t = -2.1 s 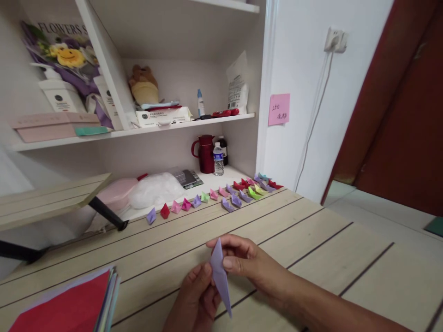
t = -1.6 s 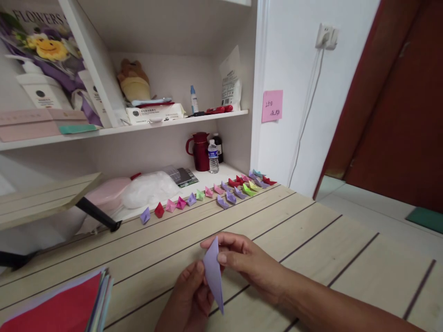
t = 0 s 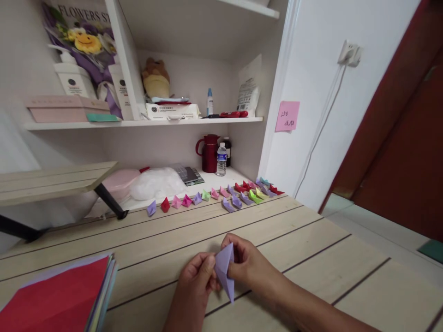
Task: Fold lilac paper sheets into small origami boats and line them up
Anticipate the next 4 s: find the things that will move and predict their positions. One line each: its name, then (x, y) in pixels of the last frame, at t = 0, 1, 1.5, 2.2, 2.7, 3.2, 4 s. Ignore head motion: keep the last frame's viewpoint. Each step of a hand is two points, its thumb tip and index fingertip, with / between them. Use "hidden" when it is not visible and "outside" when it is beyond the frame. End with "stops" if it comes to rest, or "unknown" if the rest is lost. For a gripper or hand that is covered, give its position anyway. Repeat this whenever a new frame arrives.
folded lilac paper: (224, 271) outside outside outside outside outside outside
left hand: (218, 256)/(216, 261) outside unknown
right hand: (216, 272)/(225, 258) outside outside outside outside outside outside

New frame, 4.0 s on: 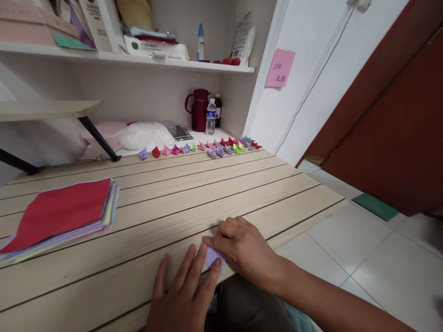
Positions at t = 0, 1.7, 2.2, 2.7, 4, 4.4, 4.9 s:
folded lilac paper: (213, 257) (200, 263) (198, 260) (221, 264) (222, 262) (220, 262) (215, 262)
right hand: (210, 245)/(206, 243) (211, 249)/(213, 249) (198, 242)/(207, 243) (210, 254)/(209, 252) (229, 276)/(222, 259) (230, 256)/(223, 256) (229, 252)/(223, 257)

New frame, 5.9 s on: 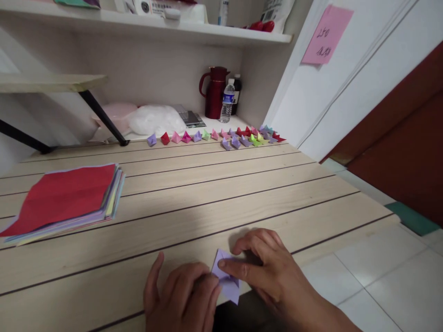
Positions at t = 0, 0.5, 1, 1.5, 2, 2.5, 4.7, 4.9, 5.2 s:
folded lilac paper: (226, 276) (229, 277) (228, 277) (229, 277) (230, 278) (230, 277) (258, 282) (251, 287) (226, 279)
left hand: (208, 282)/(216, 279) (210, 274)/(215, 271) (208, 275)/(212, 273) (215, 271)/(209, 280) (210, 268)/(209, 275) (211, 263)/(208, 262) unknown
right hand: (236, 266)/(220, 265) (241, 263)/(225, 258) (239, 265)/(237, 265) (233, 255)/(238, 261) (229, 254)/(240, 262) (231, 254)/(226, 247) (254, 305)/(242, 315) (251, 327)/(229, 293) (284, 321)/(269, 293)

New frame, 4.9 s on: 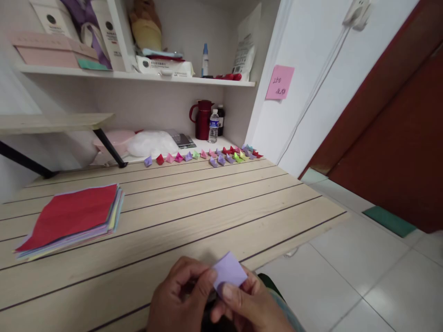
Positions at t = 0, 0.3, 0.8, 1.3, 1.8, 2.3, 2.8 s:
folded lilac paper: (229, 272) (213, 273) (213, 275) (216, 276) (215, 271) (213, 270) (210, 268)
left hand: (209, 262)/(207, 280) (206, 257)/(203, 266) (201, 255)/(206, 238) (205, 298)/(215, 282) (202, 291)/(211, 283) (204, 279)/(202, 284) (202, 274)/(197, 276)
right hand: (227, 297)/(214, 282) (254, 297)/(242, 275) (230, 286)/(217, 269) (235, 286)/(218, 272) (231, 277)/(226, 281) (223, 269)/(224, 276) (213, 260)/(221, 264)

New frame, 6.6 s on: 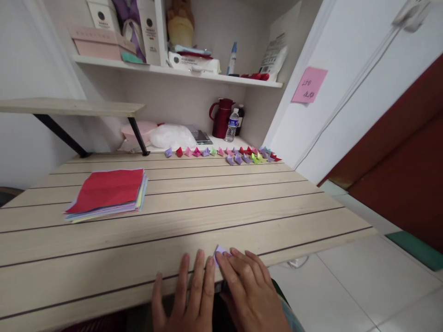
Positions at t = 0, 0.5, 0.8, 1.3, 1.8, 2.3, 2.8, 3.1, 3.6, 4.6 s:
folded lilac paper: (219, 255) (218, 256) (230, 278) (224, 168) (215, 169) (213, 172) (211, 170) (207, 168) (212, 170) (216, 172)
right hand: (232, 281)/(216, 257) (235, 278)/(219, 258) (242, 281)/(232, 278) (223, 167)/(226, 174) (218, 167)/(221, 174) (215, 171)/(217, 176) (209, 174)/(211, 173) (210, 177)/(210, 173) (211, 172)/(215, 190) (220, 168)/(214, 165)

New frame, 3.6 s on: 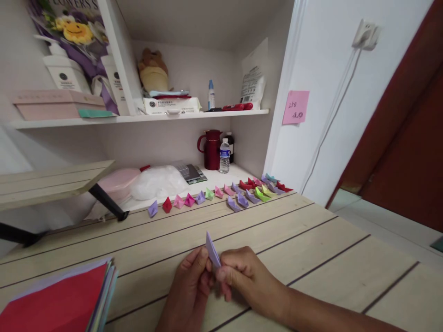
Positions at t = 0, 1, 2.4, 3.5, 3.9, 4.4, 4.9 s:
folded lilac paper: (213, 253) (221, 258) (222, 264) (222, 255) (225, 257) (224, 249) (221, 259)
left hand: (210, 250)/(211, 271) (214, 251)/(210, 281) (216, 255)/(213, 286) (216, 249)/(217, 260) unknown
right hand: (213, 268)/(226, 299) (227, 259)/(215, 244) (225, 266)/(212, 247) (222, 259)/(218, 238) (222, 258)/(232, 254) (229, 255)/(227, 250) (229, 261)/(224, 260)

